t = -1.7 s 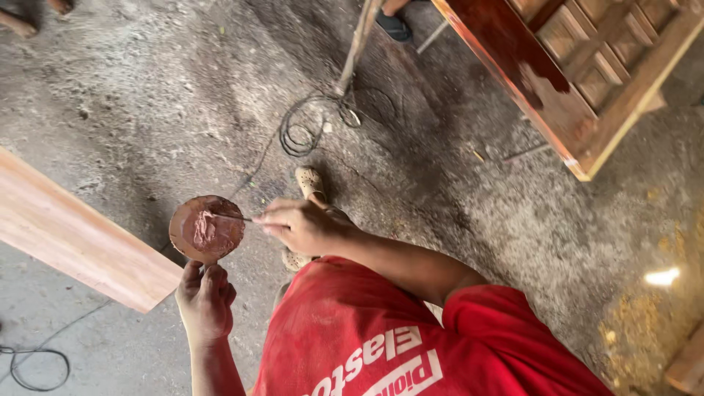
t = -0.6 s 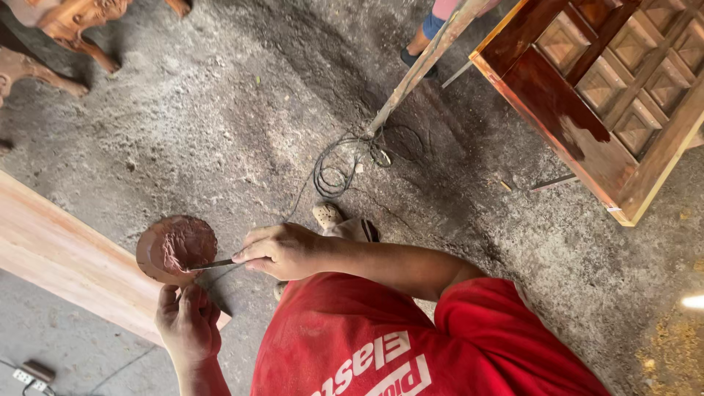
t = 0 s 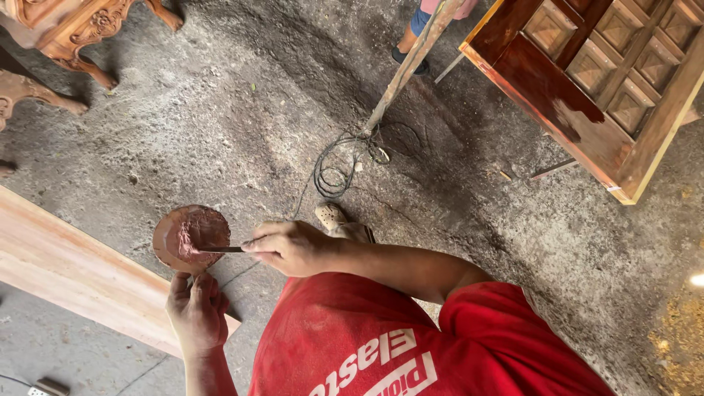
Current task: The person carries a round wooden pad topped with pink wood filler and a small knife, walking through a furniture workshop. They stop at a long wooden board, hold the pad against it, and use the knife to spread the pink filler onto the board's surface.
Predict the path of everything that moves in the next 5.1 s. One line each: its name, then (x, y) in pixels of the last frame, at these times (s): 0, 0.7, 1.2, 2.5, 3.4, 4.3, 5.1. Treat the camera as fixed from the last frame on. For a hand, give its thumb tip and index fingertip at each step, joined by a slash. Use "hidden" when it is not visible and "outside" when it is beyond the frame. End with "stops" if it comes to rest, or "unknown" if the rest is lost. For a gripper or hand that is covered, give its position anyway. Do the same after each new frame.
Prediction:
round wooden pad with pink filler: (191, 239) (190, 230) (191, 223) (187, 233) (178, 235) (171, 245) (148, 284)
small knife: (231, 250) (239, 222) (224, 211) (222, 227) (238, 244) (207, 234) (200, 233)
left hand: (206, 274)/(204, 266) (204, 267)/(200, 257) (210, 259)/(210, 248) (204, 269)/(205, 255) (200, 274)/(199, 260) (194, 275)/(186, 259) (179, 305)/(175, 293)
right hand: (252, 251)/(244, 243) (257, 233)/(244, 224) (247, 216)/(235, 209) (244, 222)/(234, 219) (254, 233)/(247, 233) (228, 232)/(219, 229) (210, 231)/(189, 226)

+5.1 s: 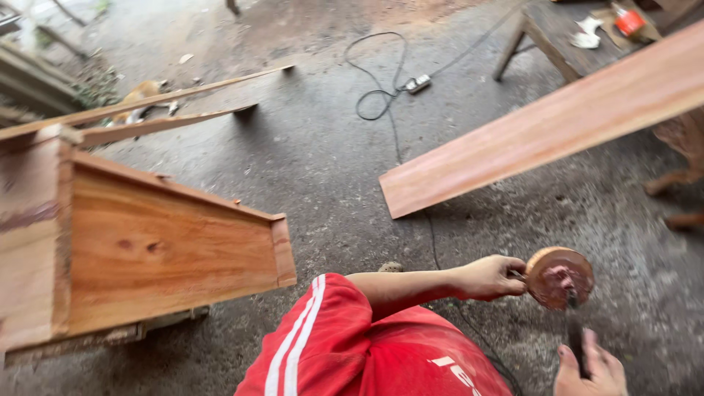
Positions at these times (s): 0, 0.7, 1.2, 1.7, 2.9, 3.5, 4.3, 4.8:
round wooden pad with pink filler: (559, 277) (529, 238) (513, 224) (542, 252) (632, 366) (599, 329) (605, 329) (603, 293)
small knife: (574, 328) (600, 307) (561, 314) (555, 307) outside (585, 394) (606, 389) outside
left hand: (525, 289)/(530, 283) (500, 256)/(507, 254) (493, 247)/(489, 251) (512, 267)/(507, 271) (589, 347)/(582, 349) (563, 320)/(549, 322) (563, 324)/(563, 327) (562, 302)/(561, 298)
right hand: (573, 337)/(589, 325) (603, 311)/(616, 299) (554, 336)/(564, 320) (547, 324)/(564, 310) outside outside outside outside

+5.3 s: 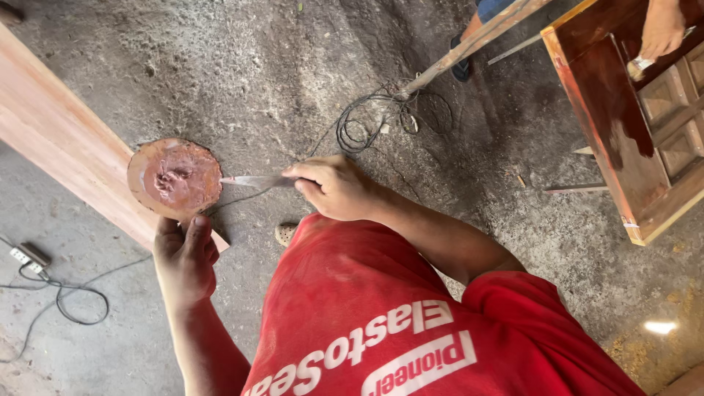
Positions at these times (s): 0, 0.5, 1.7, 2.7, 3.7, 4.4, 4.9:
round wooden pad with pink filler: (175, 178) (190, 162) (198, 164) (205, 165) (148, 177) (23, 89) outside
small knife: (269, 181) (271, 159) (244, 161) (222, 179) (181, 175) (44, 85) outside
left hand: (201, 218)/(196, 203) (214, 204)/(205, 188) (220, 208)/(213, 195) (227, 203)/(213, 202) (174, 220)/(166, 220) (53, 128)/(44, 133) outside
right hand: (297, 181)/(284, 173) (296, 164)/(282, 149) (278, 165)/(262, 150) (256, 172)/(237, 169) (203, 184)/(179, 177) (71, 79)/(53, 67) outside

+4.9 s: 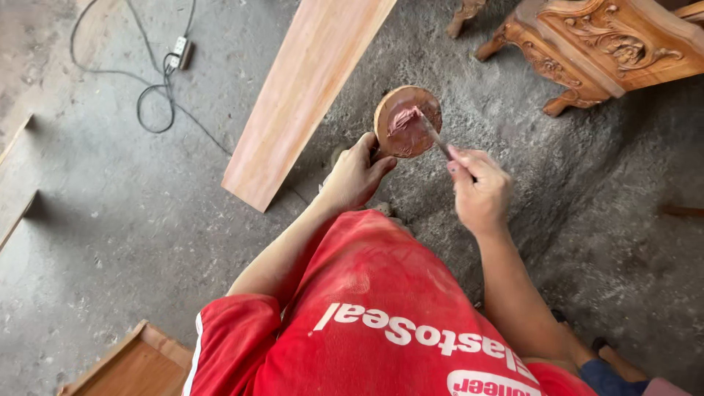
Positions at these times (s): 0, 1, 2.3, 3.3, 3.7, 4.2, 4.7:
round wooden pad with pink filler: (408, 121) outside outside outside outside stops
small knife: (438, 140) outside outside outside outside outside outside
left hand: (391, 163)/(379, 153) outside outside outside outside outside outside
right hand: (452, 165)/(450, 151) outside outside outside outside outside outside

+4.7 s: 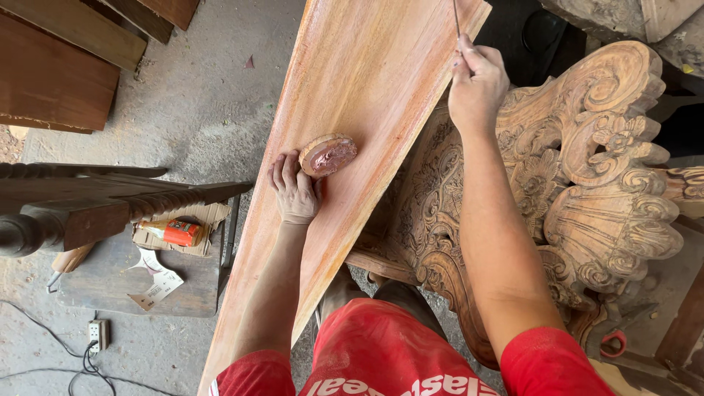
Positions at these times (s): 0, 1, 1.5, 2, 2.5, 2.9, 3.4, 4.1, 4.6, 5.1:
small knife: (456, 22) (476, 26) (453, 49) (458, 47) (464, 45) (471, 37) (471, 26) (477, 25) (465, 29) (476, 25)
right hand: (460, 59)/(461, 38) (477, 56)/(484, 28) (459, 77)/(461, 53) (475, 65)/(478, 74) (474, 62)/(465, 43) (477, 58)/(473, 39) (480, 56)/(480, 35) (490, 49)/(486, 32) (489, 56)/(476, 44) (497, 47)/(487, 34)

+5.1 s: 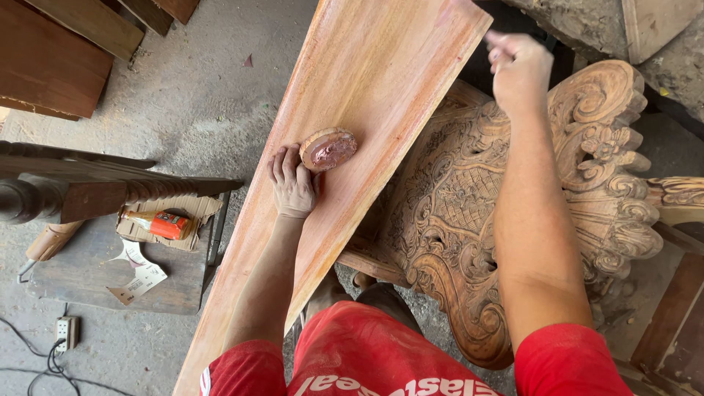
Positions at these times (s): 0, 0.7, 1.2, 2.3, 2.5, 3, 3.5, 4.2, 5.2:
small knife: (477, 25) (475, 30) (448, 56) (461, 50) (446, 53) (456, 50) (462, 44) (423, 88) (467, 43)
right hand: (497, 48)/(487, 35) (494, 56)/(487, 41) (456, 85)/(459, 63) (474, 79)/(468, 61) (459, 82)/(452, 69) (472, 79)/(466, 62) (476, 74)/(468, 61) (443, 110)/(437, 101) (479, 68)/(475, 53)

